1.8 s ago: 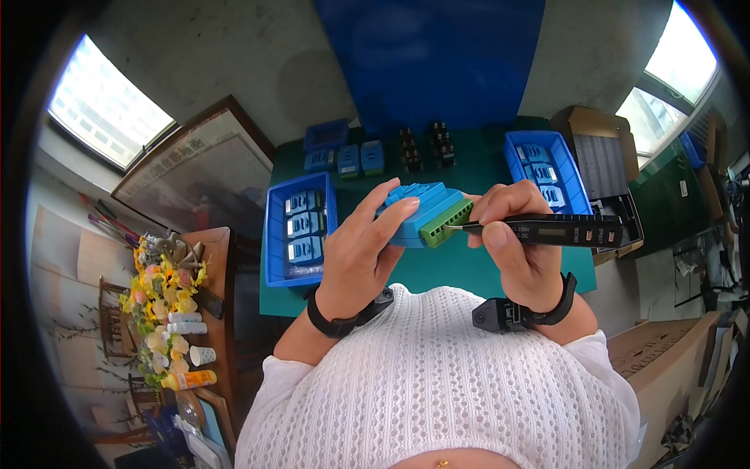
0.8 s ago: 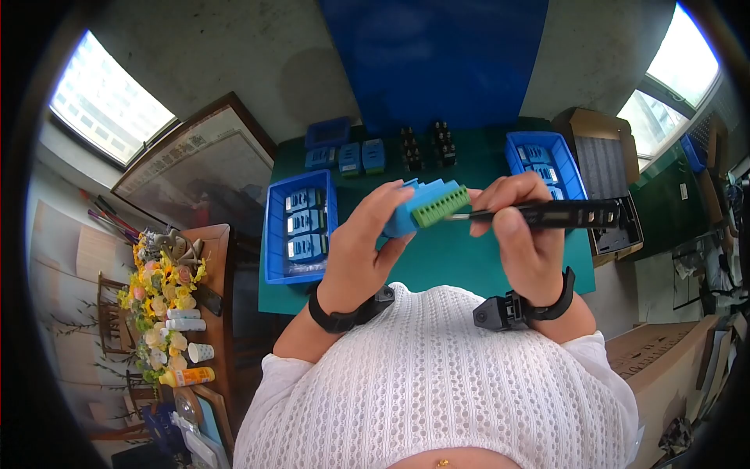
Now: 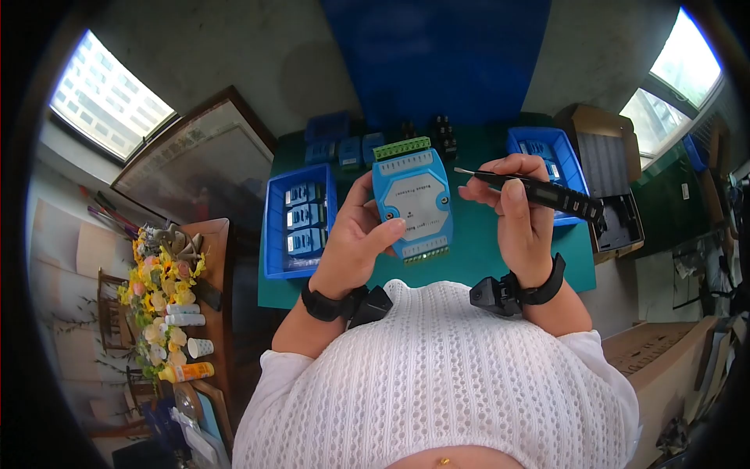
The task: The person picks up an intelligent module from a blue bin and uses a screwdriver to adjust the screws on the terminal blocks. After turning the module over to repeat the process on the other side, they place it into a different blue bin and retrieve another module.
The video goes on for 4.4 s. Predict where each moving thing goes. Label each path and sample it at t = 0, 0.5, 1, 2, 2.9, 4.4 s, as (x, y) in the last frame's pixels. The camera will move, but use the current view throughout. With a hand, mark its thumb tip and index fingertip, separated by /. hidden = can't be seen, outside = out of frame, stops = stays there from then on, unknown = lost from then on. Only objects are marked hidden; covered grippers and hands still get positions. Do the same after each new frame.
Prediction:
blue module with green terminal blocks: (412, 200) (421, 203) (416, 213) (422, 230) stops
black tester screwdriver: (534, 191) (556, 190) (547, 198) (531, 223) (515, 234) (517, 234)
left hand: (405, 227)/(392, 174) (394, 219)/(412, 199) (402, 232)/(391, 175) (411, 252)/(398, 192) (411, 248)/(399, 193) (418, 253)/(405, 196)
right hand: (510, 184)/(496, 169) (552, 184)/(517, 179) (529, 197)/(506, 178) (486, 211)/(487, 194) (470, 217)/(477, 203) (465, 216)/(476, 204)

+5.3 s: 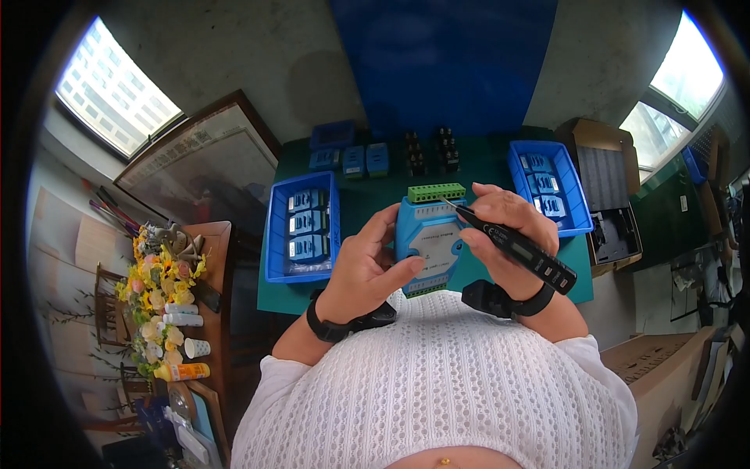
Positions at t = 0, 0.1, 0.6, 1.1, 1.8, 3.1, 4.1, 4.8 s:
blue module with green terminal blocks: (431, 240) (431, 240) (431, 241) (431, 242) (433, 245) (391, 201) (383, 183) (384, 181)
black tester screwdriver: (512, 245) (512, 245) (507, 248) (506, 249) (509, 251) (514, 221) (522, 249) (517, 253)
right hand: (453, 235)/(476, 213) (452, 237)/(475, 214) (448, 239)/(470, 220) (447, 238)/(469, 221) (448, 245)/(471, 224) (499, 221)/(482, 215) (470, 257)/(482, 232) (460, 258)/(470, 239)

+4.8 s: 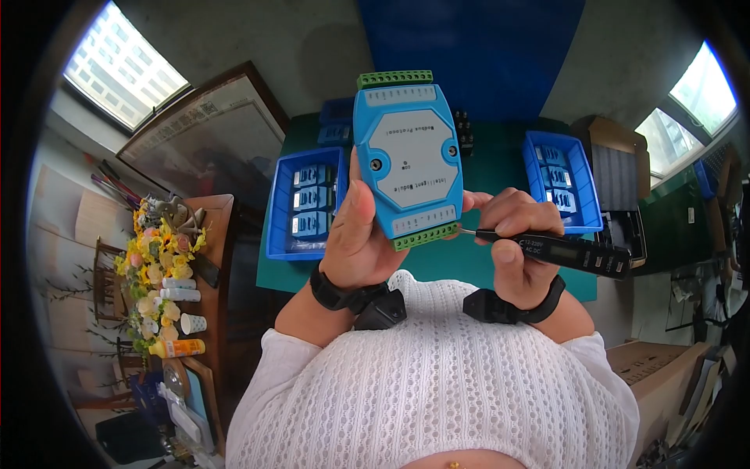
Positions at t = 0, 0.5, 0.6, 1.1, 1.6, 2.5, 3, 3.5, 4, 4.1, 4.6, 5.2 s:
blue module with green terminal blocks: (408, 157) (410, 158) (410, 159) (418, 168) (425, 169) (414, 166) (415, 165) (414, 166) (418, 169) (417, 170) (415, 173) (414, 175)
black tester screwdriver: (548, 249) (545, 248) (545, 249) (541, 279) (551, 277) (541, 276) (538, 276) (520, 279) (535, 261) (532, 261) (528, 265) (523, 280)
left hand: (337, 186)/(417, 135) (353, 178)/(404, 132) (352, 179)/(403, 132) (346, 185)/(421, 140) (359, 181)/(421, 141) (349, 200)/(415, 138) (362, 186)/(403, 134) (357, 181)/(409, 140) (343, 188)/(422, 143) (341, 190)/(419, 143) (351, 195)/(409, 141) (359, 197)/(403, 143)
right hand: (488, 249)/(500, 229) (477, 254)/(491, 236) (478, 258)/(492, 240) (472, 273)/(487, 258) (483, 277)/(500, 264) (476, 294)/(500, 253) (461, 285)/(486, 257) (459, 280)/(475, 262) (480, 292)/(483, 251) (478, 291)/(480, 250) (471, 290)/(476, 252) (456, 286)/(474, 261)

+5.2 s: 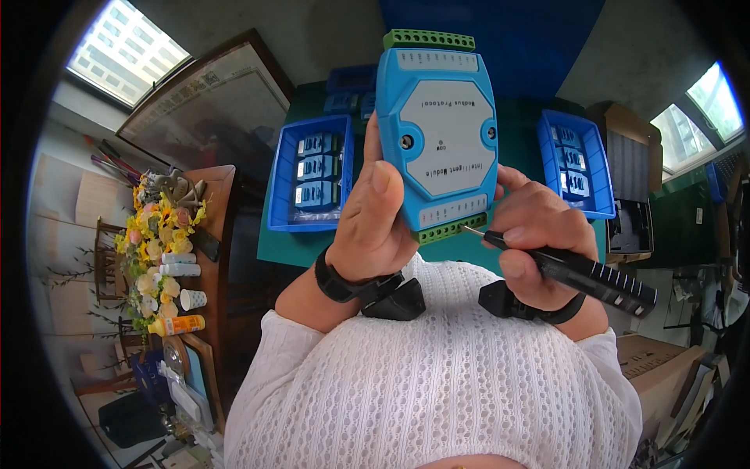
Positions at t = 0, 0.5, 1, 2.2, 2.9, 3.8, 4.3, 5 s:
blue module with green terminal blocks: (442, 136) (436, 138) hidden (436, 133) (438, 133) (449, 165) (446, 181) (442, 194)
black tester screwdriver: (562, 266) (556, 268) (552, 270) (539, 261) (536, 255) (497, 199) (463, 204) (463, 212)
right hand: (487, 269)/(509, 240) (472, 285)/(502, 242) (476, 297)/(493, 251) (466, 257)/(492, 236) (464, 251)/(483, 234) (460, 206)/(491, 176) (439, 220)/(467, 190) (451, 220)/(461, 193)

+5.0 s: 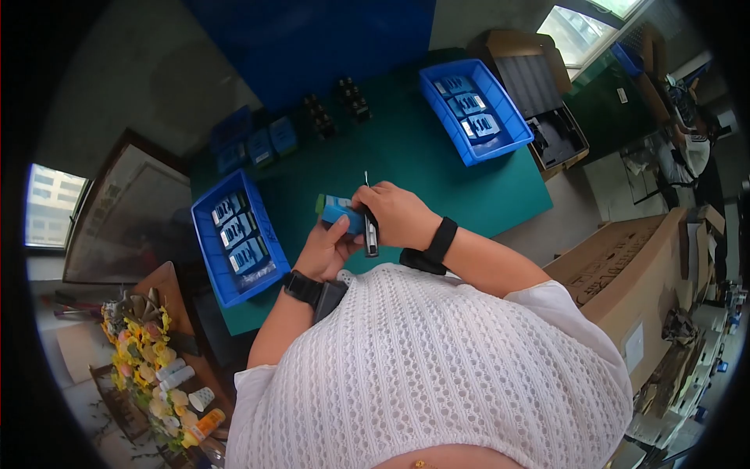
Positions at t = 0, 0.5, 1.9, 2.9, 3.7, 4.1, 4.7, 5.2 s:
blue module with green terminal blocks: (342, 215) (411, 141) (488, 143) (501, 138) stops
black tester screwdriver: (370, 219) (445, 156) (501, 141) (429, 159) (412, 226) (415, 227) (469, 128) (471, 91)
blue module with green terminal blocks: (245, 256) (245, 256) (245, 256) (245, 256) (254, 254) (231, 240) (292, 207) (379, 177)
left hand: (345, 219)/(349, 206) (325, 211)/(330, 200) (298, 247)/(307, 239) (215, 271)/(203, 262) (255, 273)/(245, 245) (228, 249)/(224, 225) (268, 218)/(292, 173) (359, 176)/(374, 156)
right hand: (363, 232)/(360, 204) (437, 156)/(433, 131) (506, 141)/(491, 133) (410, 152)/(409, 141) (397, 217)/(401, 206) (395, 210)/(397, 201) (460, 113)/(439, 128) (458, 84)/(447, 96)

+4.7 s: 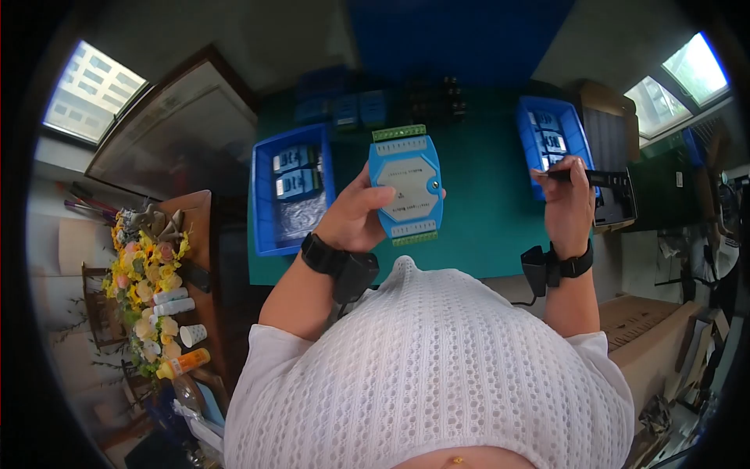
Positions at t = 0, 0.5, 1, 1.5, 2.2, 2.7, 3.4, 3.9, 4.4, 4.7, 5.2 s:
black tester screwdriver: (584, 177) (593, 146) (611, 157) (569, 221) (543, 298) (537, 289) (515, 290) (530, 283) (533, 268) (523, 275) (529, 279)
blue module with green terminal blocks: (407, 185) (491, 188) (497, 191) (424, 210) (410, 244) (411, 243) (408, 243) (416, 240) (413, 231) (413, 233) (418, 235)
left hand: (393, 188)/(417, 152) (487, 183)/(491, 166) (509, 210)/(480, 152) (420, 246)/(408, 161) (399, 285)/(393, 191) (409, 284)/(384, 196) (405, 285)/(385, 191) (420, 287)/(389, 189) (413, 272)/(389, 182) (414, 273)/(389, 184) (424, 282)/(389, 183)
right hand: (581, 161)/(560, 167) (584, 136)/(573, 142) (596, 141)/(574, 135) (519, 194)/(514, 175) (477, 262)/(489, 240) (448, 250)/(480, 236) (448, 242)/(471, 241) (460, 243)/(483, 237) (449, 240)/(481, 223) (441, 234)/(477, 224) (445, 252)/(486, 233)

